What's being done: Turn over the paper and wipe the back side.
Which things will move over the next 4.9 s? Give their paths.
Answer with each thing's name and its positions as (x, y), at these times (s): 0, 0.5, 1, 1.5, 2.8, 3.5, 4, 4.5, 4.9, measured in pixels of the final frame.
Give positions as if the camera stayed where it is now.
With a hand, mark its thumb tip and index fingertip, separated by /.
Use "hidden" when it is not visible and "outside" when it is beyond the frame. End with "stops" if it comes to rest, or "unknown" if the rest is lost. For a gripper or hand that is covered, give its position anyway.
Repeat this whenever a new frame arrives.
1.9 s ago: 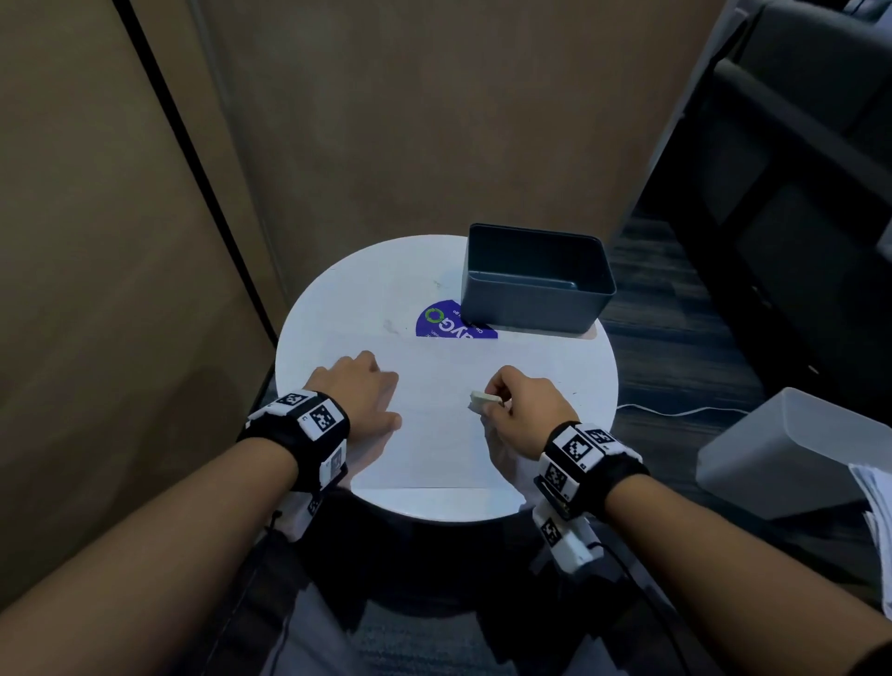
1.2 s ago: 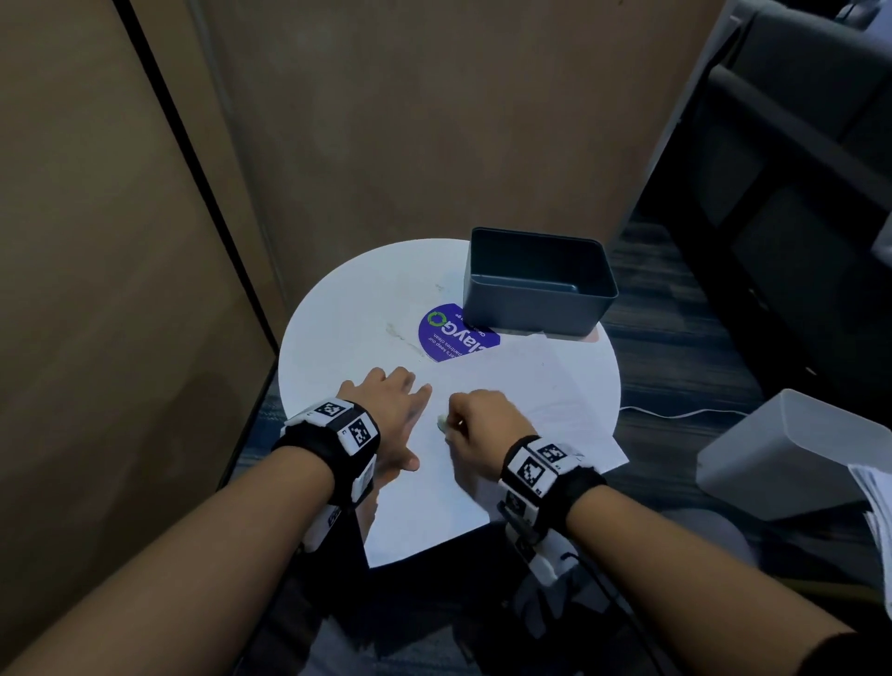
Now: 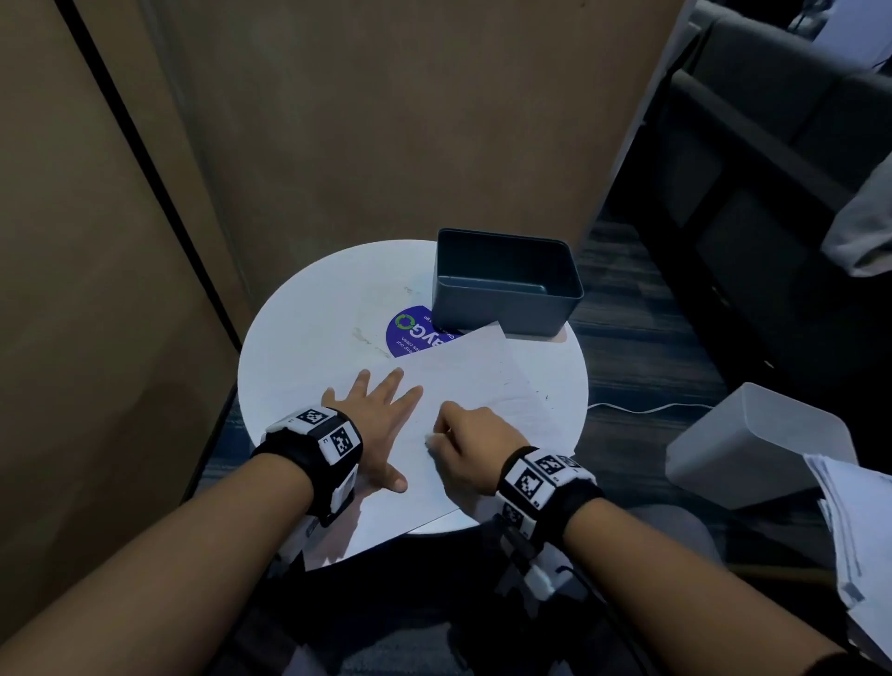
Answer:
left hand: (403, 488)/(417, 385) (403, 487)/(417, 385) (404, 488)/(417, 387) (404, 492)/(416, 390) (402, 496)/(416, 387) (399, 497)/(415, 388) (406, 500)/(418, 385) (424, 502)/(421, 387) unknown
right hand: (432, 435)/(444, 436) (426, 425)/(439, 426) (467, 400)/(480, 402) (449, 415)/(463, 411) (471, 403)/(487, 405) (500, 385)/(510, 387) (471, 418)/(482, 418) (508, 398)/(523, 399) (515, 393)/(529, 397)

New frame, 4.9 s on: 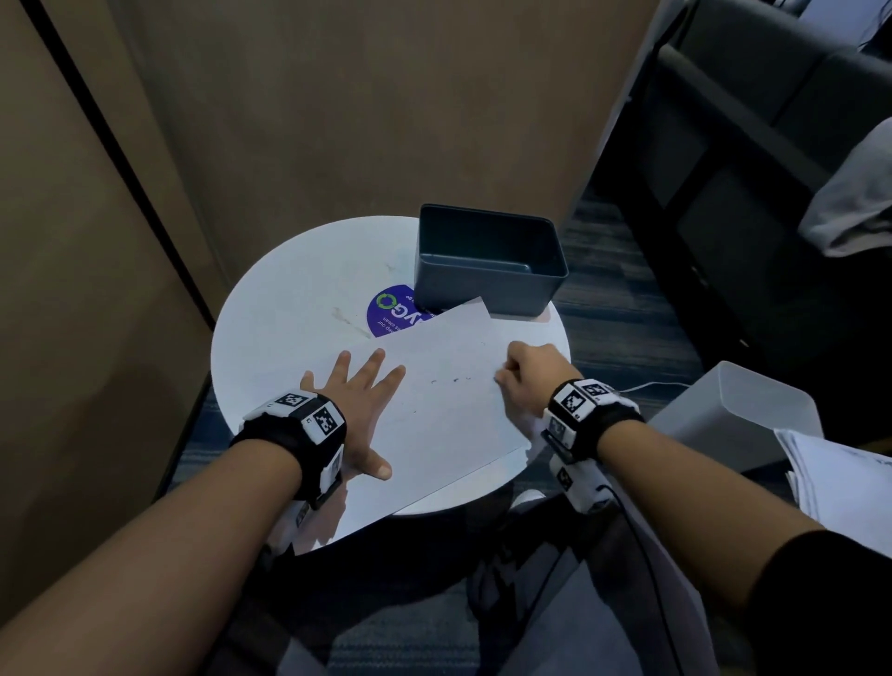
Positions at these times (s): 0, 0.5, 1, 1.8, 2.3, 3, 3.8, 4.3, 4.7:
right hand: (499, 372)/(513, 375) (522, 356)/(534, 359) (506, 361)/(520, 363) (451, 390)/(460, 389) (425, 426)/(441, 416) (469, 390)/(481, 389) (509, 362)/(522, 366) (518, 367)/(531, 364) (435, 420)/(444, 412)

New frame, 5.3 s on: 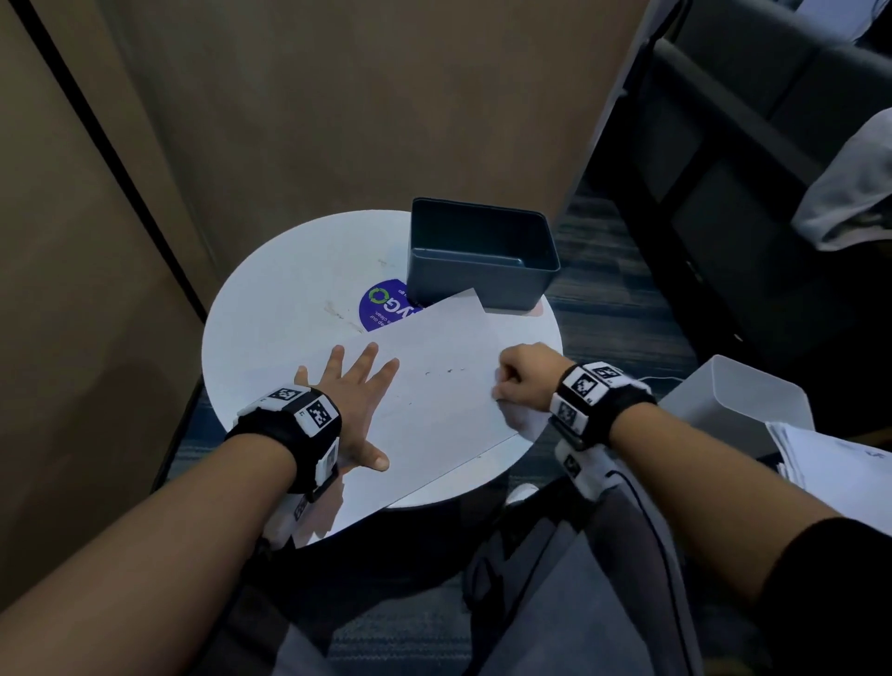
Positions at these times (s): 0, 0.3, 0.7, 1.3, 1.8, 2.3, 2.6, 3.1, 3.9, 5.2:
white sheet of paper: (392, 404) (392, 404) (392, 404) (367, 411) (349, 411) stops
small white eraser: hidden hidden hidden (469, 368) (469, 391) (479, 368) (503, 367) (492, 376) (498, 380) hidden
left hand: (401, 471)/(395, 359) (386, 462)/(392, 355) (384, 464)/(391, 357) (356, 478)/(369, 364) (380, 472)/(387, 366) (378, 475)/(386, 368) (380, 475)/(387, 370) (377, 476)/(384, 369) (381, 476)/(386, 369) (385, 474)/(386, 368)
right hand: (494, 394)/(511, 385) (412, 419)/(425, 413) (420, 413)/(433, 408) (462, 367)/(474, 368) (464, 395)/(469, 398) (475, 370)/(484, 371) (502, 376)/(513, 373) (486, 381)/(496, 380) (503, 388)/(508, 390) (506, 395)/(521, 393)

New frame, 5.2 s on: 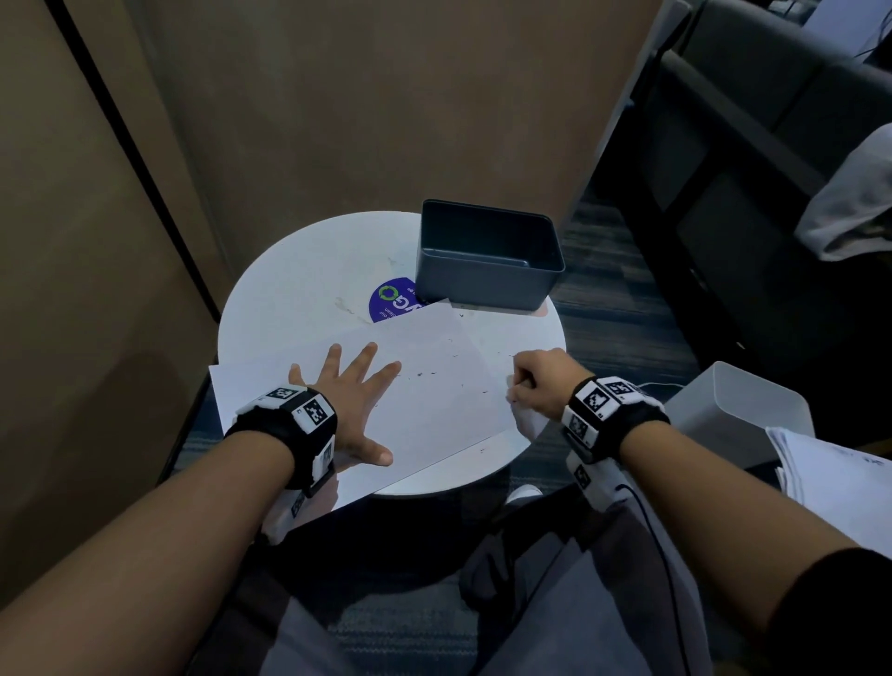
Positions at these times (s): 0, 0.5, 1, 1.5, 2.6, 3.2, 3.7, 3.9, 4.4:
right hand: (510, 393)/(525, 391) (483, 398)/(495, 397) (464, 423)/(476, 421) (496, 420)/(511, 416) (436, 417)/(442, 414) (431, 416)/(441, 415) (443, 413)/(460, 409) (513, 388)/(522, 388) (492, 395)/(501, 397)

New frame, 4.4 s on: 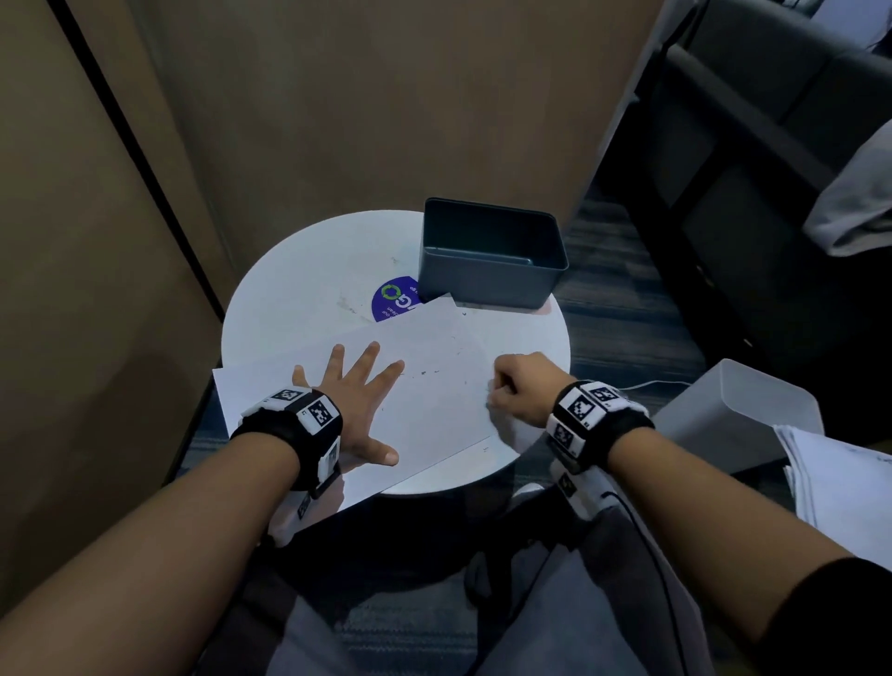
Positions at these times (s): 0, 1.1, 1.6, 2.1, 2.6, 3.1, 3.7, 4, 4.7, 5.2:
white sheet of paper: (364, 404) (364, 404) (364, 404) (364, 404) (364, 404) (364, 404) (380, 424) (373, 414) (360, 412) (361, 412)
small white eraser: hidden hidden hidden hidden hidden (502, 366) (490, 386) (476, 393) (447, 341) (409, 319)
left hand: (399, 466)/(398, 364) (399, 463)/(397, 362) (402, 462)/(401, 362) (402, 463)/(400, 361) (402, 462)/(400, 361) (403, 465)/(401, 365) (382, 422)/(370, 369) (346, 415)/(329, 387) (386, 394)/(376, 334) (402, 403)/(399, 312)
right hand: (496, 394)/(505, 396) (472, 403)/(484, 405) (468, 410)/(480, 411) (451, 391)/(464, 390) (469, 384)/(482, 383) (503, 364)/(513, 368) (486, 387)/(493, 382) (473, 386)/(479, 384) (449, 344)/(446, 345) (416, 321)/(422, 329)

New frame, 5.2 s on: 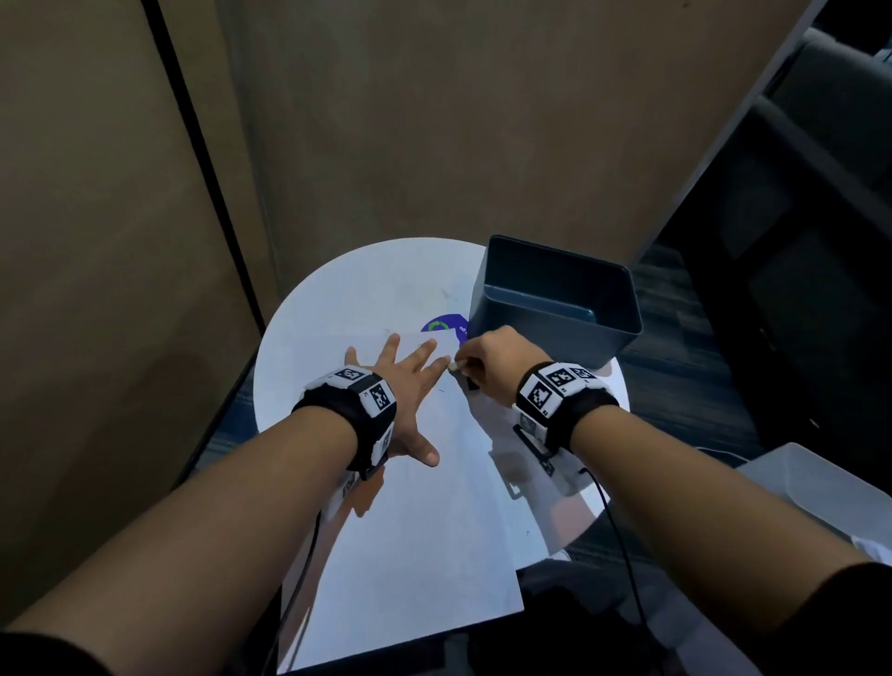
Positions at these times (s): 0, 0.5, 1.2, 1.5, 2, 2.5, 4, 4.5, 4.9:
small white eraser: (456, 365) (462, 400) (457, 397) (459, 379) (454, 391) (448, 408) (464, 462) (467, 465) (463, 437)
right hand: (463, 369)/(467, 377) (476, 395)/(470, 402) (469, 403)/(461, 405) (463, 388)/(463, 391) (461, 394)/(458, 394) (458, 418)/(453, 418) (473, 471)/(467, 474) (477, 476)/(471, 478) (471, 442)/(468, 445)

